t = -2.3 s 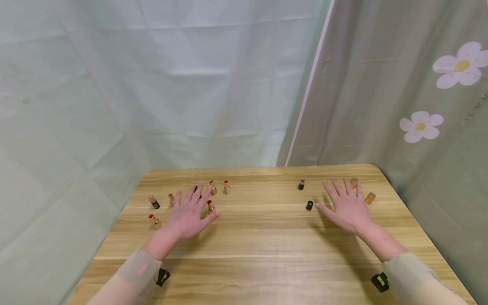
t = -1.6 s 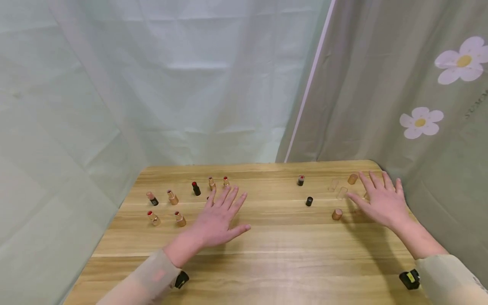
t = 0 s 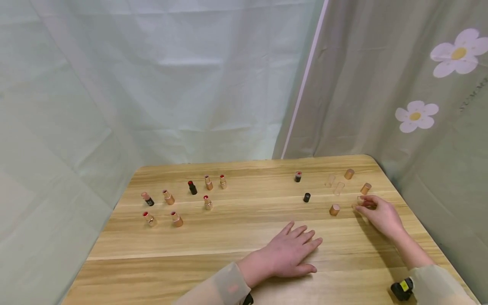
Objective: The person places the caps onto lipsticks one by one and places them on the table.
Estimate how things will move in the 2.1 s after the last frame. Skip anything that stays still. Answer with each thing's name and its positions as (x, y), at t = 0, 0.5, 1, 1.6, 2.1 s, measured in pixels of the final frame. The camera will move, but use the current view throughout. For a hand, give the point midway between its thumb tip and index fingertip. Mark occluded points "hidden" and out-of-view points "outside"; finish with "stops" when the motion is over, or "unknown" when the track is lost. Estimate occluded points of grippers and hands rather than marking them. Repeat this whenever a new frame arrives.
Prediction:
clear lipstick cap: (358, 203) (357, 203) (358, 197) (355, 190) (337, 185)
right hand: (351, 202) (350, 202) (350, 196) (343, 192) (327, 185)

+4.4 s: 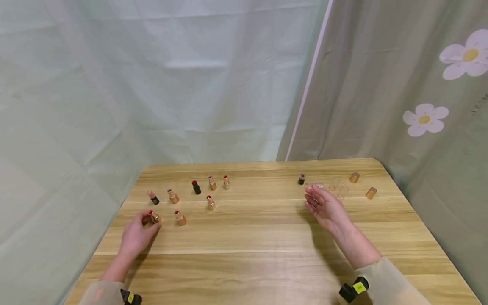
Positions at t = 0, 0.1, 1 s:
gold lipstick with red tip: (154, 218) (154, 217) (159, 198)
left hand: (147, 219) (146, 219) (151, 202)

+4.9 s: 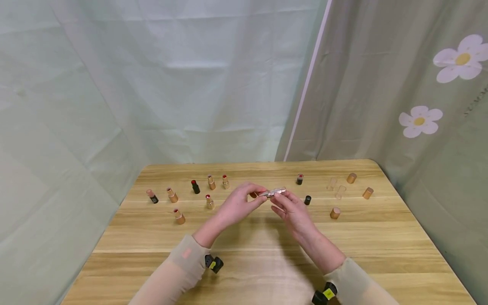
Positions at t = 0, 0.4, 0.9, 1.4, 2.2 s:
clear lipstick cap: (277, 192) (273, 192) (292, 181) (292, 172) (286, 171)
gold lipstick with red tip: (271, 194) (269, 195) (289, 184) (290, 176) (285, 176)
left hand: (259, 195) (258, 198) (257, 209) (267, 230) (267, 235)
right hand: (268, 195) (268, 192) (283, 183) (282, 173) (278, 172)

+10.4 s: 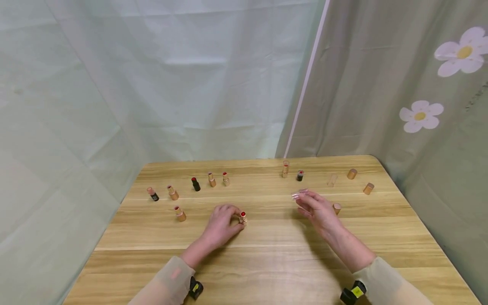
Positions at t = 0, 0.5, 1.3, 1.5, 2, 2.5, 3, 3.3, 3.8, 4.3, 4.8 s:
clear lipstick cap: (300, 194) (301, 192) (294, 192) (291, 192) (284, 195) (277, 198) (276, 199) (273, 200) (270, 198) (268, 195) (276, 171)
gold lipstick with red tip: (242, 219) (245, 209) (259, 198) (261, 196) (266, 197) (268, 199) (269, 200) (269, 200) (267, 201) (265, 200) (275, 177)
left hand: (235, 223) (234, 215) (246, 202) (249, 199) (253, 200) (255, 201) (257, 201) (256, 203) (256, 206) (254, 207) (256, 216)
right hand: (293, 194) (294, 192) (287, 194) (284, 193) (274, 195) (269, 198) (269, 200) (268, 199) (265, 196) (258, 193) (265, 171)

